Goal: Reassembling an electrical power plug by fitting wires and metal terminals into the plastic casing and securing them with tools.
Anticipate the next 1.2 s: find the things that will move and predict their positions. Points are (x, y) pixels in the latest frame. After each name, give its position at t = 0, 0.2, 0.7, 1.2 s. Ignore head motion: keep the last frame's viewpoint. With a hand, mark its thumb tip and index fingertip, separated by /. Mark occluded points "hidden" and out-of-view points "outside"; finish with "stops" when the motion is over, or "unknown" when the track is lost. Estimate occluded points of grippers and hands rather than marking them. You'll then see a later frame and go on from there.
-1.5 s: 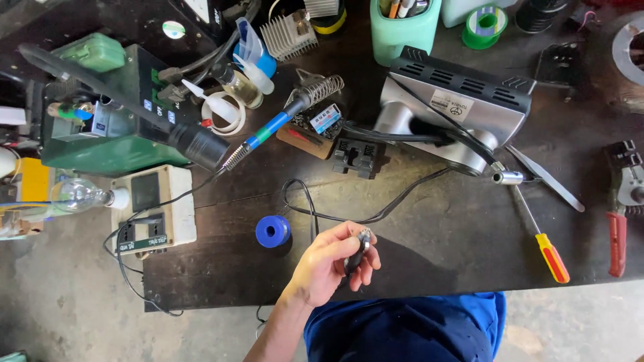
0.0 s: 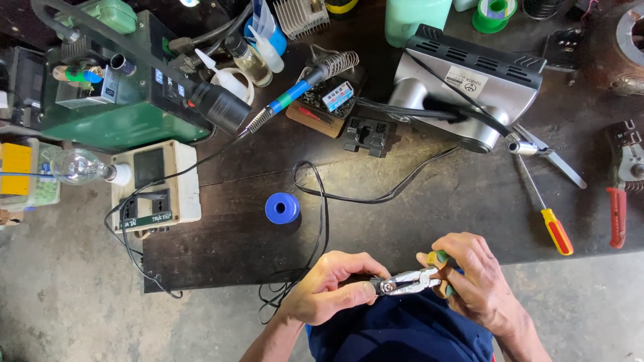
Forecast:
black power plug with cord: (376, 286) (378, 287) (379, 284) (373, 230)
pliers with yellow-green handles: (428, 279) (429, 280) (430, 279) (526, 240)
left hand: (373, 292)/(389, 288) (375, 292)/(390, 288) (378, 288)/(393, 283) (367, 243)/(377, 213)
right hand: (437, 279)/(424, 254) (430, 270)/(432, 265) (433, 269)/(425, 252) (513, 247)/(533, 251)

